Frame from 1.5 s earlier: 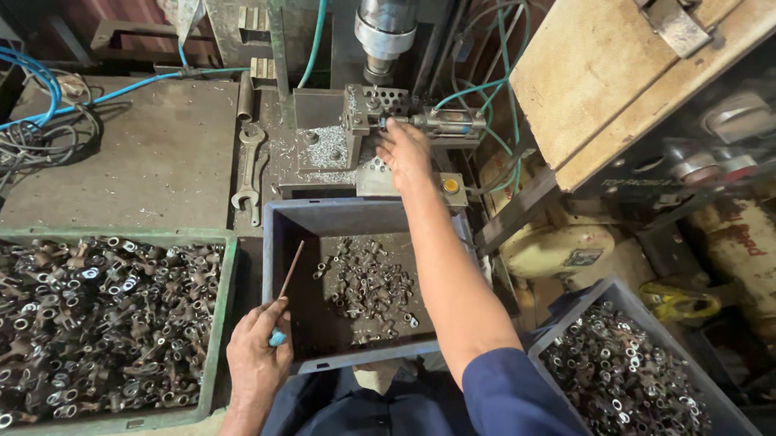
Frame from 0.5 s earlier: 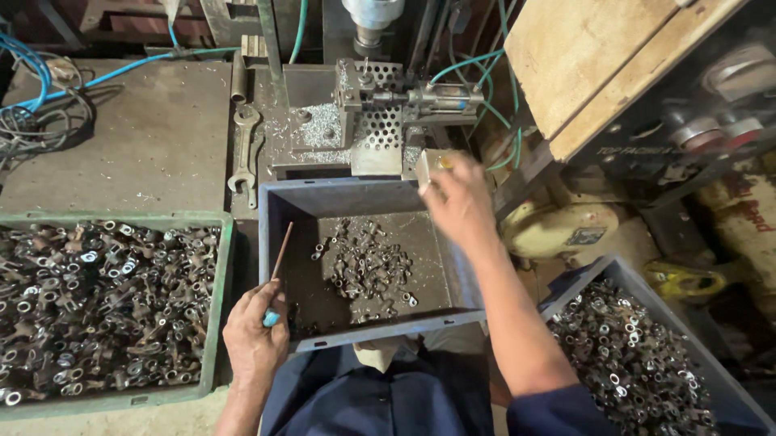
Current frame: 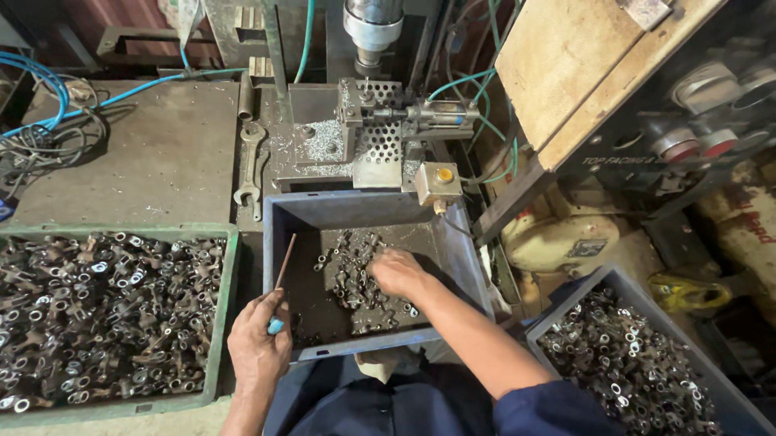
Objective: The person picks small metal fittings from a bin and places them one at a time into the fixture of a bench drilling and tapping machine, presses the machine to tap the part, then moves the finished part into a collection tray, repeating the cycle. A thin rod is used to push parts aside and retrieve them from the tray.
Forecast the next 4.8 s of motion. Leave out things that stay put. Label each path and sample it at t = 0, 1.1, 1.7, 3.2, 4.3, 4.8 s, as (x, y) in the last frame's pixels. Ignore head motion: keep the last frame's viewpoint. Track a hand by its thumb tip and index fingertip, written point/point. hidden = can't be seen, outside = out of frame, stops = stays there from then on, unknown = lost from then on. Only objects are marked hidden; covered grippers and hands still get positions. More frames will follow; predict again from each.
thin rod with blue handle: (280, 283) (139, 308) (150, 315) (345, 136) (373, 124) (354, 120)
small metal fitting: hidden (399, 201) (400, 203) (436, 285) (435, 282) (431, 266)
left hand: (282, 306)/(279, 292) (147, 339)/(150, 326) (164, 351)/(162, 342) (329, 148)/(337, 134) (347, 120)/(343, 126) (343, 139)/(343, 128)
right hand: (386, 275)/(377, 274) (423, 197)/(416, 190) (425, 202)/(420, 194) (436, 291)/(437, 276) (443, 284)/(442, 279) (438, 264)/(435, 260)

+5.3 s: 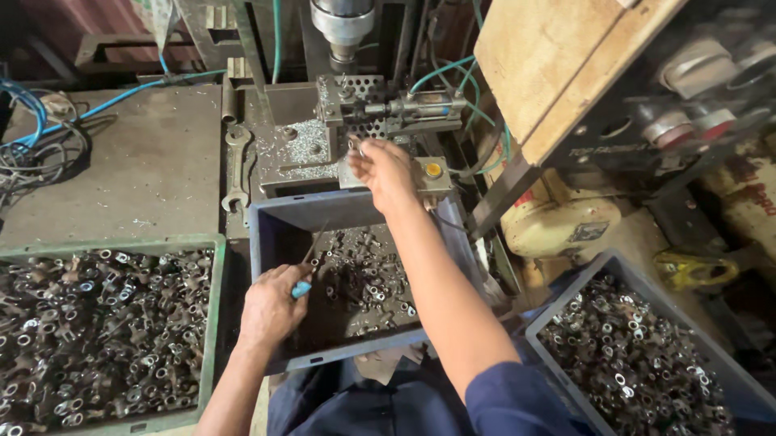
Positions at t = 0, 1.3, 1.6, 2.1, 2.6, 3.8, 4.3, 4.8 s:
thin rod with blue handle: (304, 260) (298, 252) (295, 251) (273, 250) (142, 287) (160, 297) stops
small metal fitting: (356, 148) (360, 115) stops
left hand: (305, 287)/(307, 271) (300, 277)/(301, 262) (298, 273)/(297, 260) (281, 270)/(276, 259) (159, 309)/(155, 298) (182, 326)/(176, 322) (186, 321)/(181, 315) (190, 327)/(189, 309)
right hand: (366, 145)/(363, 143) (362, 125)/(366, 114) (374, 153)/(376, 126) (425, 192)/(428, 172) (370, 249)/(373, 239) (368, 245)/(369, 226) (393, 215)/(389, 197) (411, 222)/(411, 201)

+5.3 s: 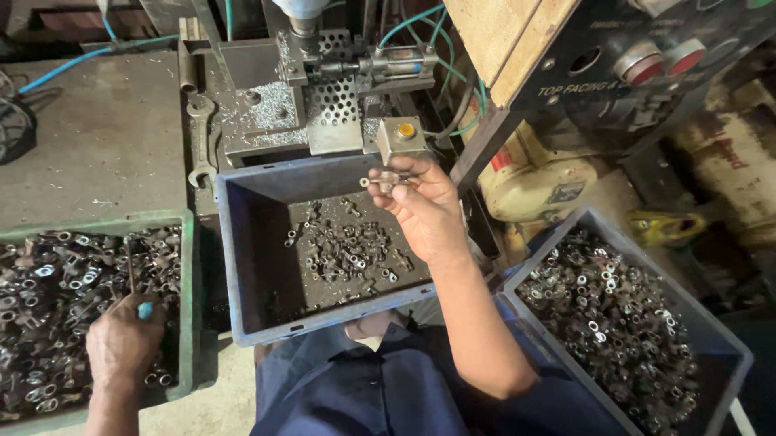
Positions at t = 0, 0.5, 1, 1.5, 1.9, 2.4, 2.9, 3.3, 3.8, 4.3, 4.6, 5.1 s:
thin rod with blue handle: (133, 283) (255, 228) (313, 209) (300, 83) (316, 89) (90, 246) (100, 307) (94, 309) (96, 302) (99, 303) (97, 304) (77, 307)
small metal fitting: (384, 182) (294, 243) (359, 235) (376, 242) (376, 237) (328, 116) (330, 81) (325, 68) stops
left hand: (159, 305)/(153, 301) (277, 265)/(266, 252) (312, 236)/(318, 196) (269, 89)/(272, 89) (293, 91)/(285, 92) (111, 276)/(109, 261) (130, 332)/(117, 336) (128, 334)/(114, 341) (135, 328)/(117, 329) (139, 327)/(120, 326) (136, 328)/(116, 327) (119, 327)/(104, 332)
right hand: (398, 191)/(397, 166) (333, 237)/(318, 220) (364, 238)/(357, 225) (387, 242)/(384, 240) (385, 238)/(384, 235) (345, 113)/(344, 107) (339, 77)/(339, 74) (375, 124)/(383, 102) (333, 201)/(336, 188) (340, 209)/(333, 200) (367, 188)/(359, 181) (383, 199)/(381, 179)

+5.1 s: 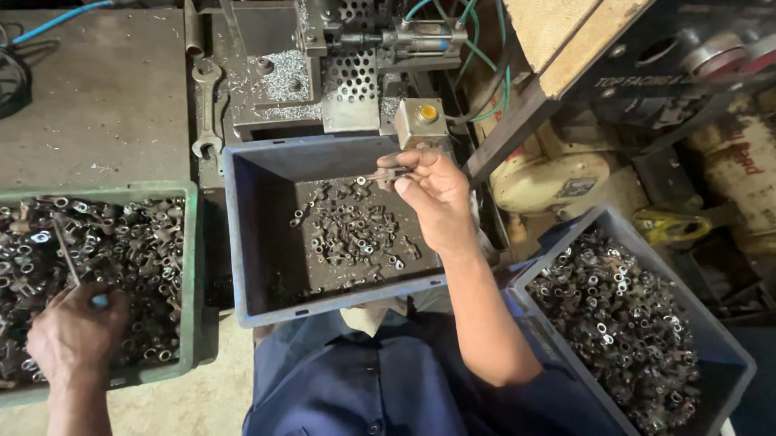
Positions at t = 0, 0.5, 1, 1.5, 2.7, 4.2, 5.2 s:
thin rod with blue handle: (75, 272) (93, 274) (272, 220) (300, 221) (327, 46) (204, 258) (143, 267)
small metal fitting: (386, 176) (390, 176) (290, 254) (361, 241) (410, 227) (351, 93) (345, 36)
left hand: (118, 295)/(102, 298) (133, 291)/(127, 284) (283, 251)/(286, 238) (313, 247)/(305, 235) (297, 42)/(293, 51) (207, 284)/(202, 266) (158, 281)/(152, 268)
right hand: (399, 183)/(399, 162) (405, 184)/(406, 158) (354, 229)/(341, 201) (356, 253)/(359, 231) (403, 232)/(402, 218) (367, 95)/(369, 97) (400, 101)/(405, 91)

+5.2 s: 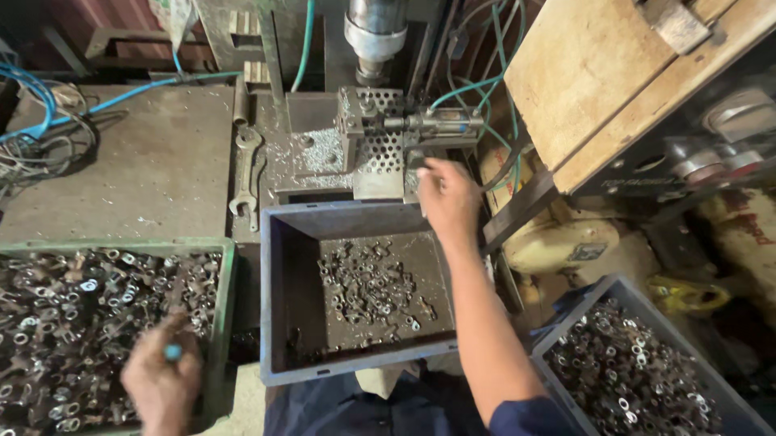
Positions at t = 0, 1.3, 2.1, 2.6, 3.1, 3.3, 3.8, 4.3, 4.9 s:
thin rod with blue handle: (173, 315) (188, 309) (339, 291) (306, 285) (295, 280) (289, 245) (339, 135) (362, 133) (366, 132)
small metal fitting: hidden hidden (354, 319) (429, 288) (491, 262) (492, 262) (477, 271) (471, 276) (471, 276)
left hand: (185, 329)/(181, 316) (203, 319)/(196, 306) (346, 320)/(340, 310) (311, 308)/(308, 299) (300, 300)/(289, 278) (296, 270)/(282, 247) (318, 147)/(327, 134) (338, 128)/(331, 133) (338, 128)/(331, 135)
right hand: (422, 173)/(427, 164) (365, 313)/(362, 289) (367, 321)/(362, 311) (478, 275)/(477, 264) (500, 270)/(496, 260) (500, 273)/(497, 257) (482, 281)/(483, 274) (477, 285)/(479, 278) (475, 287)/(478, 279)

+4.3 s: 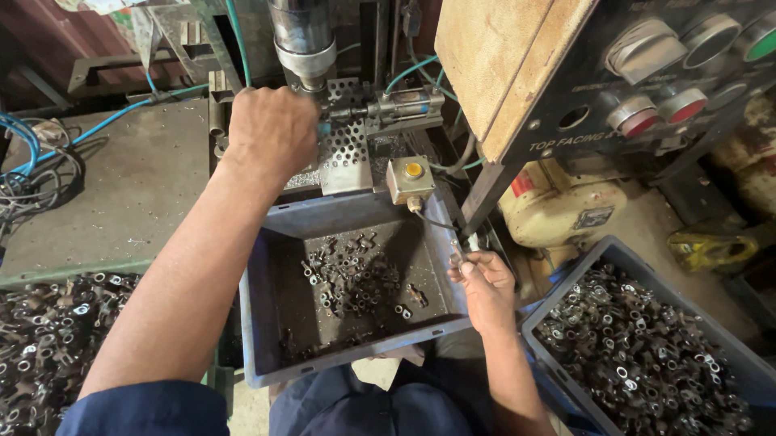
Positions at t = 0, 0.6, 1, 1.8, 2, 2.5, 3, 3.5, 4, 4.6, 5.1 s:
thin rod with blue handle: (323, 126) (327, 125) (298, 124) (155, 348) (159, 349) (159, 348) (153, 357) (150, 354) (151, 348) (128, 340) (140, 354)
small metal fitting: (457, 257) (456, 258) (453, 254) (351, 124) (353, 126) (350, 119) (340, 114) stops
small metal fitting: hidden hidden hidden hidden hidden hidden hidden hidden (373, 265) (362, 235) (360, 238)
left hand: (296, 124)/(291, 131) (297, 124)/(292, 133) (295, 139)/(290, 131) (172, 378)/(160, 362) (173, 375)/(164, 363) (173, 375)/(163, 365) (164, 383)/(157, 376) (160, 379)/(154, 372) (162, 375)/(156, 367) (146, 371)/(141, 356) (165, 387)/(158, 380)
right hand: (467, 266)/(469, 258) (466, 268)/(467, 259) (464, 260)/(464, 251) (361, 118)/(364, 116) (369, 122)/(370, 121) (359, 116)/(360, 115) (422, 177)/(425, 162) (375, 251)/(375, 240) (368, 267)/(385, 255) (357, 247)/(356, 223) (355, 251)/(357, 222)

